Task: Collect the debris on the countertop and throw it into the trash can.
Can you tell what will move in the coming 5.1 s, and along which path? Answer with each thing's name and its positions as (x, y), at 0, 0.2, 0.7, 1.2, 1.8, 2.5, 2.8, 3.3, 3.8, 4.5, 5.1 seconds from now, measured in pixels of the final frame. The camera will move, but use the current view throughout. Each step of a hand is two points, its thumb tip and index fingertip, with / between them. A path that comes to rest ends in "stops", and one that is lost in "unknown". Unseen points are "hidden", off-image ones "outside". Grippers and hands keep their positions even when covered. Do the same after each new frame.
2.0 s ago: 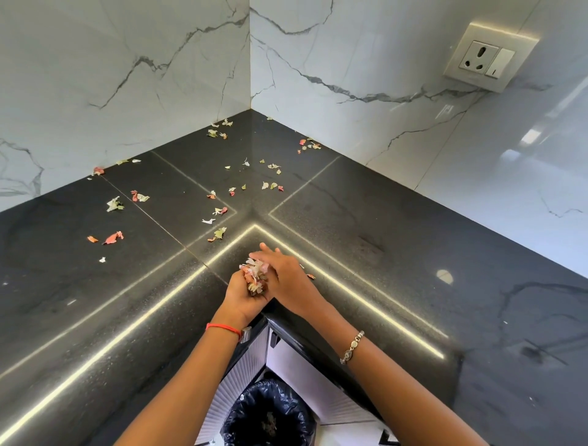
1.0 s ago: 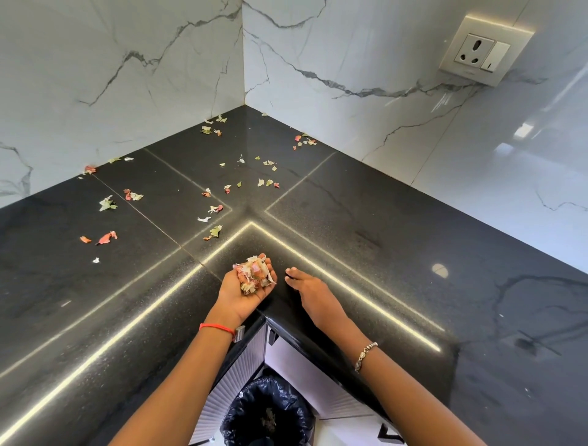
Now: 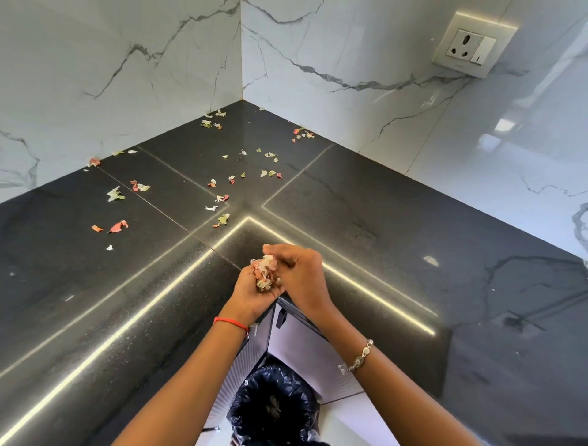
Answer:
bunch of pink and white peel scraps: (266, 273) (269, 273) (256, 273) (262, 279) (290, 314) (296, 405) (284, 406) (281, 416) outside hidden hidden
left hand: (269, 258)/(281, 253) (269, 263)/(284, 256) (255, 263)/(269, 255) (262, 269)/(277, 261) (291, 297)/(305, 292) (300, 379)/(312, 379) (288, 401)/(288, 392) (279, 393)/(279, 394) (300, 369)/(304, 379) (219, 284)/(233, 281) (114, 248)/(106, 224)
right hand: (276, 259)/(267, 244) (298, 249)/(295, 235) (287, 275)/(288, 252) (319, 299)/(310, 303) (303, 307)/(300, 298) (298, 385)/(291, 374) (286, 395)/(282, 388) (297, 407)/(289, 394) (311, 372)/(305, 373) (264, 272)/(252, 269) (165, 227)/(152, 224)

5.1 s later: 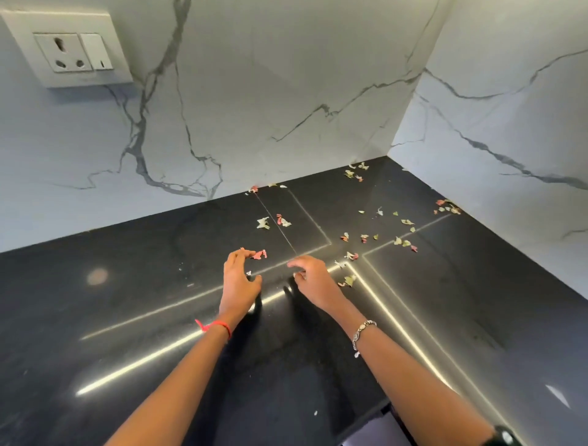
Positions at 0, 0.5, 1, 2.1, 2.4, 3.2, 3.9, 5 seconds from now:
bunch of green, pink and white scraps: (259, 255) hidden hidden (241, 235) (239, 235) (245, 237) (250, 235) (238, 216)
left hand: (255, 278)/(255, 254) (252, 271)/(247, 245) (246, 264)/(250, 262) (246, 228)/(247, 216) (243, 221)/(249, 212) (244, 226)/(248, 217) (249, 223)/(258, 213) (237, 207)/(239, 200)
right hand: (299, 273)/(289, 265) (269, 258)/(251, 249) (274, 251)/(270, 249) (258, 228)/(258, 213) (276, 232)/(266, 230) (274, 242)/(267, 241) (274, 215)/(269, 211) (272, 189)/(277, 182)

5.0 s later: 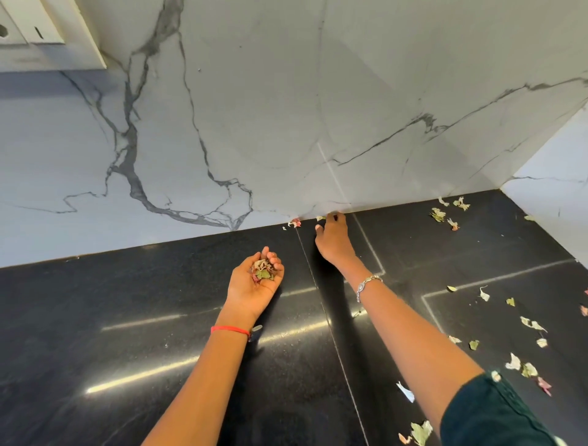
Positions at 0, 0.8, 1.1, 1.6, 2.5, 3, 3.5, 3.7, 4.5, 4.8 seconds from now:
bunch of green, pink and white scraps: (263, 270) (259, 269) (261, 270) (268, 282) (369, 355) (361, 384) (372, 403) (389, 418) (402, 409) (381, 389)
left hand: (264, 255)/(268, 249) (261, 252)/(265, 246) (262, 253)/(266, 247) (269, 265)/(273, 259) (372, 335)/(388, 334) (367, 361)/(377, 363) (378, 380)/(389, 383) (393, 393)/(412, 397) (411, 382)/(424, 390) (389, 365)/(397, 370)
right hand: (320, 227)/(329, 215) (277, 231)/(279, 224) (283, 240)/(287, 226) (330, 280)/(319, 277) (409, 360)/(383, 325) (382, 409)/(393, 367) outside outside/(467, 432) outside/(449, 432) outside

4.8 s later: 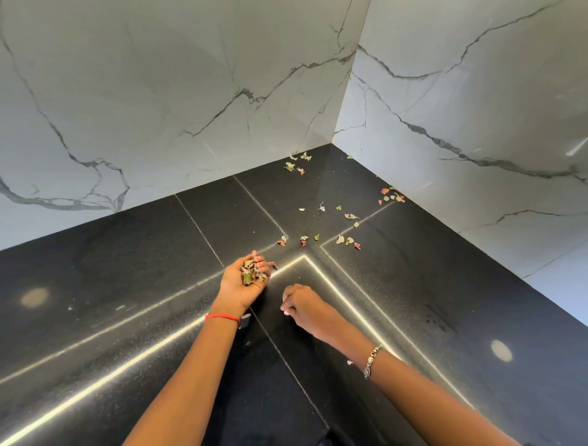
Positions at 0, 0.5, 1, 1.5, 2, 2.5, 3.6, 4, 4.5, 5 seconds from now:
bunch of green, pink and white scraps: (252, 272) (256, 273) (244, 267) (260, 253) (258, 247) (288, 246) (329, 236) (309, 226) (282, 221) (292, 234)
left hand: (256, 258)/(256, 254) (259, 257)/(266, 252) (247, 251)/(247, 249) (264, 238)/(269, 233) (261, 233)/(265, 228) (290, 232)/(294, 227) (331, 227)/(340, 222) (311, 216)/(317, 209) (282, 210)/(288, 203) (293, 223)/(304, 216)
right hand: (289, 305)/(283, 309) (266, 254)/(255, 250) (281, 268)/(273, 274) (276, 226)/(268, 217) (301, 243)/(296, 239) (355, 248)/(347, 239) (339, 218)/(330, 208) (337, 216)/(347, 206) (301, 218)/(293, 207) (332, 224)/(331, 216)

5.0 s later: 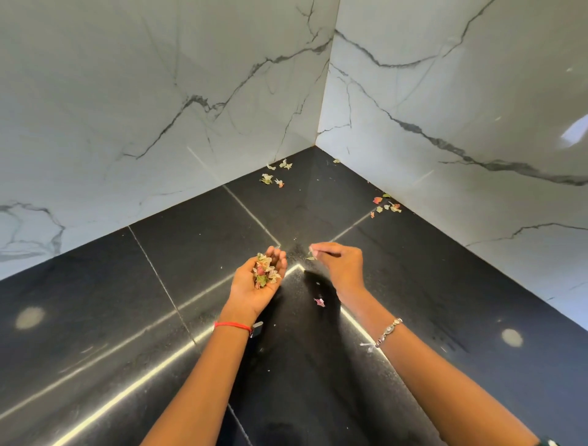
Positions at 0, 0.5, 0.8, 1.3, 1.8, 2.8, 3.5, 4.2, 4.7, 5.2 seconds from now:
bunch of green, pink and white scraps: (265, 270) (287, 276) (281, 278) (281, 284) (288, 282) (319, 248) (312, 219) stops
left hand: (266, 256)/(277, 248) (288, 261)/(300, 253) (282, 263)/(291, 255) (283, 270)/(290, 261) (290, 268)/(299, 260) (322, 233)/(337, 228) (315, 208)/(329, 202) (309, 210)/(325, 205) (311, 213)/(327, 208) (310, 212)/(321, 207)
right hand: (314, 253)/(311, 244) (315, 242)/(304, 233) (319, 271)/(314, 253) (338, 316)/(322, 311) (320, 306)/(311, 299) (339, 228)/(331, 216) (373, 203)/(373, 199) (361, 220)/(359, 202) (364, 217)/(359, 211) (325, 210)/(307, 200)

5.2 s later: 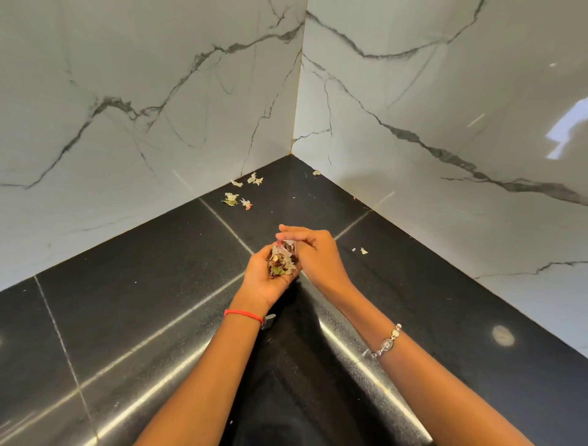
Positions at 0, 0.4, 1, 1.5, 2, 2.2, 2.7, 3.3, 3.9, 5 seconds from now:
bunch of green, pink and white scraps: (282, 259) (275, 257) (263, 257) (246, 255) (247, 259) (244, 261) (225, 266) (225, 267) (230, 259) (196, 227)
left hand: (282, 245)/(295, 240) (276, 243)/(289, 236) (265, 243)/(276, 234) (246, 240)/(258, 231) (245, 241)/(258, 233) (243, 244)/(253, 237) (224, 248)/(234, 239) (222, 250)/(232, 241) (227, 242)/(237, 236) (194, 214)/(200, 204)
right hand: (300, 246)/(276, 233) (353, 251)/(343, 229) (353, 265)/(338, 263) (290, 225)/(291, 215) (277, 222)/(272, 214) (345, 249)/(334, 243) (255, 284)/(271, 254) (276, 279)/(267, 283) (234, 237)/(217, 236) (232, 203)/(227, 199)

